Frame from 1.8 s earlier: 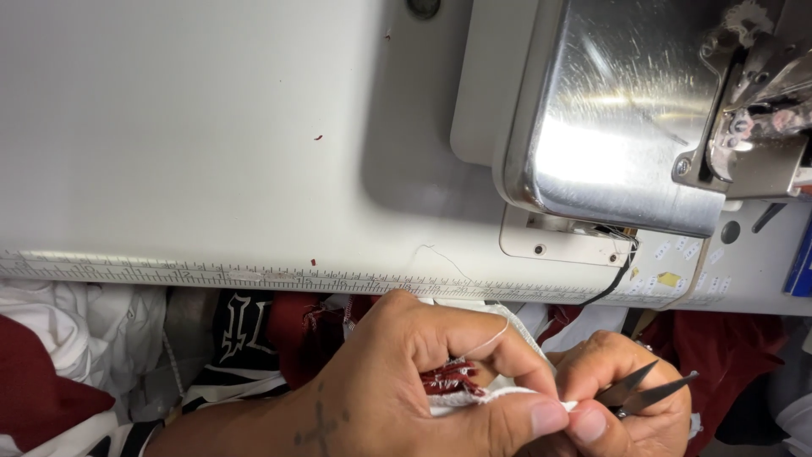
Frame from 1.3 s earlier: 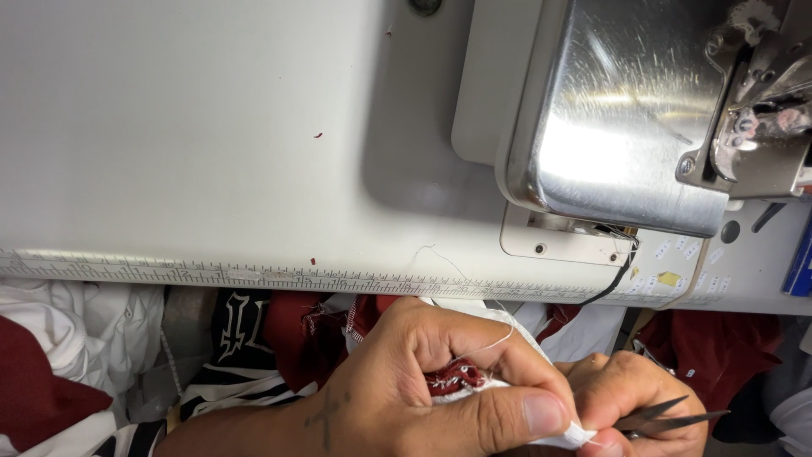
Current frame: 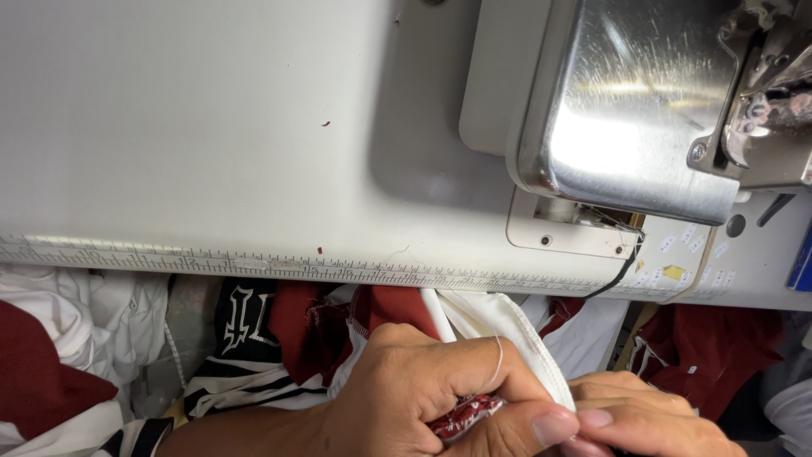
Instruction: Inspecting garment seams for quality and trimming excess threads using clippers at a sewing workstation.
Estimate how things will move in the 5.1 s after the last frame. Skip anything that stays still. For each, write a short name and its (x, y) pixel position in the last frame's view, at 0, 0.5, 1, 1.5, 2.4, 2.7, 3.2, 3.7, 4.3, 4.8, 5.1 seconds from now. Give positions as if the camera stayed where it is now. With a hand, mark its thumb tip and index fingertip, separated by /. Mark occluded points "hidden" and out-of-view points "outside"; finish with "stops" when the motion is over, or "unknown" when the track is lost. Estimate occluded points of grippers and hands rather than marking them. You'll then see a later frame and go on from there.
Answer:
black thread clippers: hidden hidden (633, 394) (647, 412) outside outside outside outside outside (618, 448) (633, 443)
maroon and white garment piece: (463, 355) (461, 348) (480, 401) (475, 402) (469, 405) (468, 409) (441, 384) (453, 390) (452, 389) (452, 380) (459, 396)
left hand: (562, 423)/(545, 427) outside/(565, 402) outside/(544, 433) (556, 453)/(550, 436) (551, 435)/(551, 428) (551, 447)/(543, 428) (518, 395)/(505, 422) (540, 420)/(550, 431) (533, 391)/(529, 415) (532, 403)/(530, 431) (541, 438)/(546, 451)
right hand: outside/(577, 416) (583, 435)/(579, 429) (603, 430)/(584, 424) (604, 444)/(588, 424) (595, 446)/(591, 412) (598, 446)/outside outside (548, 428)/(554, 398) outside (551, 419)/(553, 412) (588, 448)/(577, 432)

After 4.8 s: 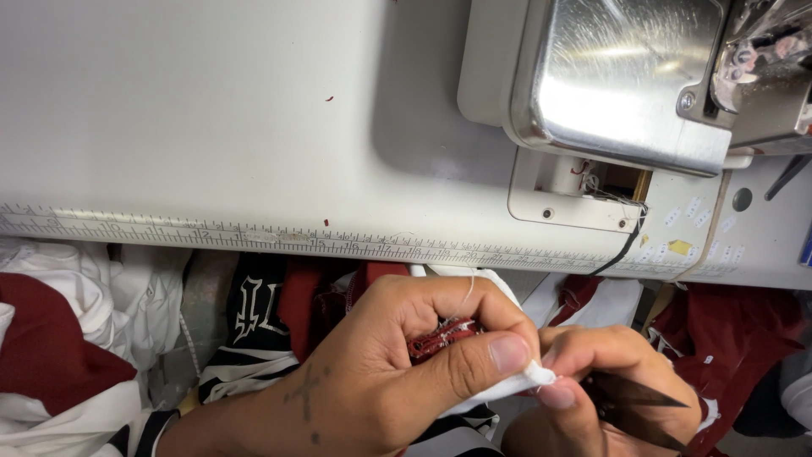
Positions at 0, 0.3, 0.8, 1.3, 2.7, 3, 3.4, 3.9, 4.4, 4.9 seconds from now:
black thread clippers: (615, 404) (628, 394) (645, 381) (667, 410) (672, 440) (671, 442) (718, 434) outside outside outside
maroon and white garment piece: (450, 340) (458, 355) (478, 356) (494, 369) (474, 359) (477, 365) (498, 385) (504, 437) outside (576, 423)
left hand: (523, 345)/(524, 377) (533, 381)/(541, 398) (440, 325)/(471, 312) (457, 324)/(465, 346) (183, 361)/(135, 375) (219, 313)/(197, 330) (298, 212)/(282, 219) unknown
right hand: (549, 378)/(553, 375) (583, 399)/(574, 391) (622, 387)/(600, 375) (639, 398)/(604, 398) (619, 438)/(587, 434) (627, 444)/(600, 434) outside unknown

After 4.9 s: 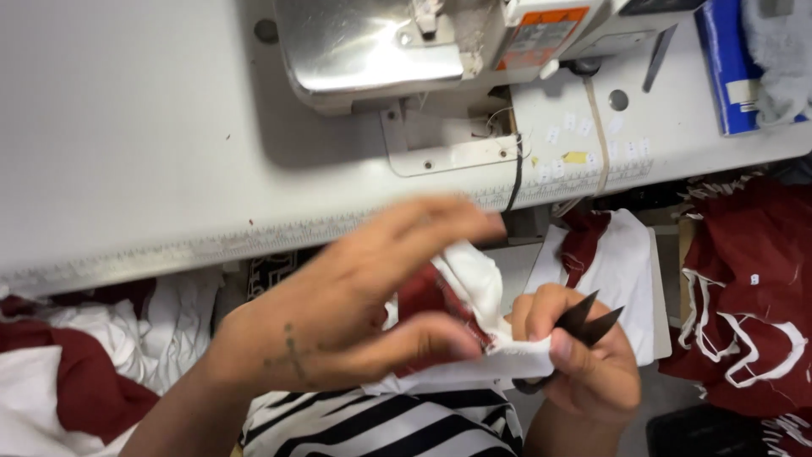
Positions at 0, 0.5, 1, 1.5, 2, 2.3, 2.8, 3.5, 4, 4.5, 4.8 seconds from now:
black thread clippers: (577, 330) (581, 327) (564, 336) (557, 348) (548, 362) (540, 374) (526, 382) (508, 392) (505, 408) (519, 414) (505, 385)
maroon and white garment piece: (450, 305) (428, 338) (400, 329) (355, 318) (369, 321) (356, 323) (370, 325) (339, 324) (367, 327) (351, 328) (363, 322)
left hand: (473, 352)/(505, 230) (388, 326)/(387, 361) (351, 366)/(370, 357) (371, 375)/(381, 364) (394, 393)/(405, 368) (384, 390)/(403, 372) (391, 400)/(402, 374) (369, 388)/(391, 375) (395, 402)/(405, 371) (396, 402)/(401, 377) (402, 396)/(395, 365)
right hand: (559, 342)/(539, 347) (558, 336)/(544, 350) (532, 346)/(525, 360) (507, 330)/(513, 302) (447, 376)/(447, 371) (498, 351)/(509, 352) (449, 382)/(454, 370) (463, 390)/(472, 364) (458, 363)/(469, 365) (459, 403)/(489, 384) (462, 367)/(467, 374)

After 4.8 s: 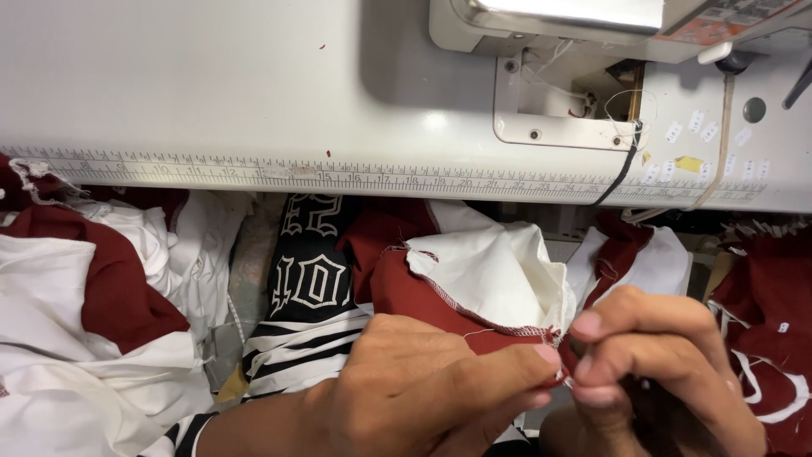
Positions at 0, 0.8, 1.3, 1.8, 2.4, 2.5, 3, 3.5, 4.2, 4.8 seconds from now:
black thread clippers: (628, 400) (599, 317) (606, 324) (625, 325) (611, 301) (605, 300) (642, 301) (639, 312) (608, 323) (618, 325)
maroon and white garment piece: (476, 294) (460, 281) (473, 277) (483, 279) (476, 271) (474, 273) (494, 280) (496, 312) (482, 312) (476, 302)
left hand: (538, 392)/(545, 358) (498, 351)/(505, 331) (478, 303)/(482, 296) (452, 277)/(457, 294) (430, 256)/(423, 266) (421, 236)/(427, 258) (469, 353)/(470, 286) (493, 294)/(507, 314) (517, 348)/(525, 349) (506, 322)/(514, 333)
right hand: (585, 370)/(578, 376) (568, 349)/(515, 276) (547, 329)/(547, 328) (577, 315)/(573, 313) (578, 290)/(563, 296) (568, 289)/(552, 295) (616, 311)/(593, 322) (608, 323)/(599, 339) (573, 332)/(562, 349) (559, 358)/(576, 323)

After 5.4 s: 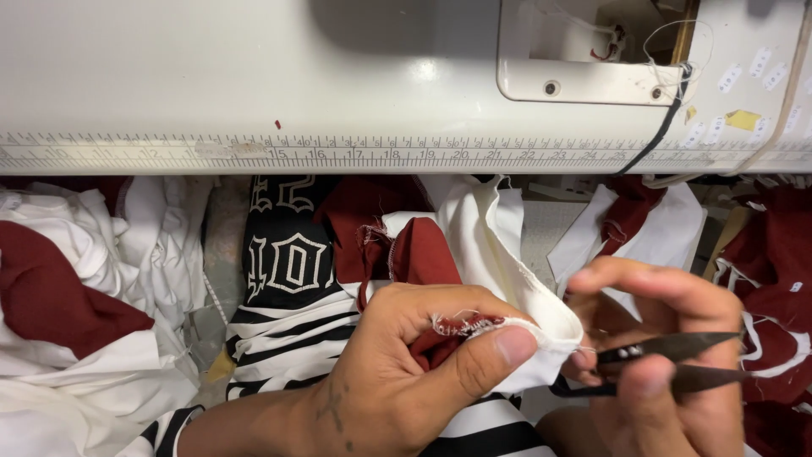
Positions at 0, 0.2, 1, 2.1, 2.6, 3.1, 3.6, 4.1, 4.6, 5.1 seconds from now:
black thread clippers: (660, 363) (652, 410) hidden hidden hidden hidden (657, 405) (654, 403) (677, 419) (705, 437)
maroon and white garment piece: (476, 311) (473, 303) (463, 304) (474, 304) (468, 308) (476, 315) (463, 315) (455, 304) (445, 287) (460, 291)
left hand: (527, 338)/(557, 346) (527, 332)/(561, 335) (527, 335)/(523, 369) (540, 371)/(561, 345) (539, 386)/(547, 366) (546, 377)/(556, 371) (533, 365)/(533, 374) (525, 356)/(521, 359) (502, 319)/(494, 338) (520, 350)/(530, 331)
right hand: (655, 364)/(642, 288) (670, 429)/(582, 370) (529, 367)/(533, 413) (542, 374)/(519, 393) (613, 354)/(605, 381) (583, 396)/(617, 311) (593, 399)/(582, 384) (607, 389)/(600, 395) (601, 397)/(616, 423) (652, 417)/(635, 421)

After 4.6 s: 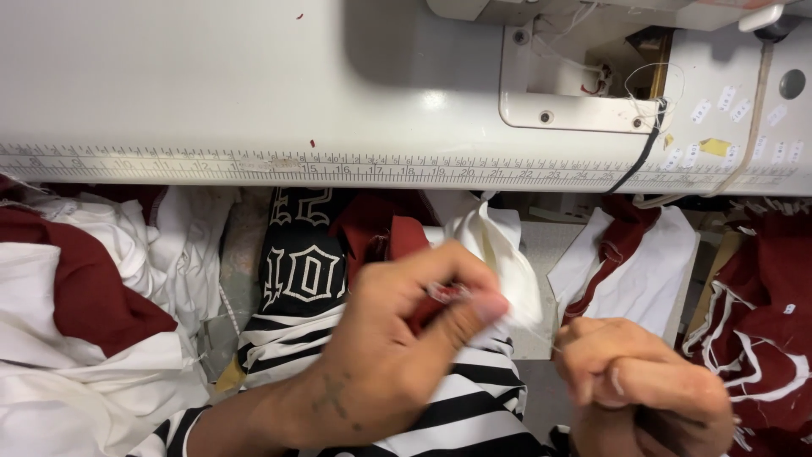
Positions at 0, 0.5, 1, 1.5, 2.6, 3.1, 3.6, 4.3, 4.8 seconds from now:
black thread clippers: (652, 387) (673, 398) (697, 391) (746, 373) outside (811, 135) hidden hidden hidden
maroon and white garment piece: (457, 279) (470, 283) (480, 274) (476, 266) (444, 295) (336, 250) (417, 297) (388, 346) (403, 338)
left hand: (505, 304)/(498, 323) (521, 332)/(529, 318) (503, 304)/(518, 312) (472, 290)/(497, 301) (371, 283)/(394, 308) (189, 233)/(216, 240) (322, 300)/(362, 316) (361, 370)/(342, 369) (376, 323)/(394, 336)
right hand: (592, 381)/(606, 405) (630, 381)/(618, 391) (654, 369)/(634, 372) (705, 365)/(665, 372) unknown

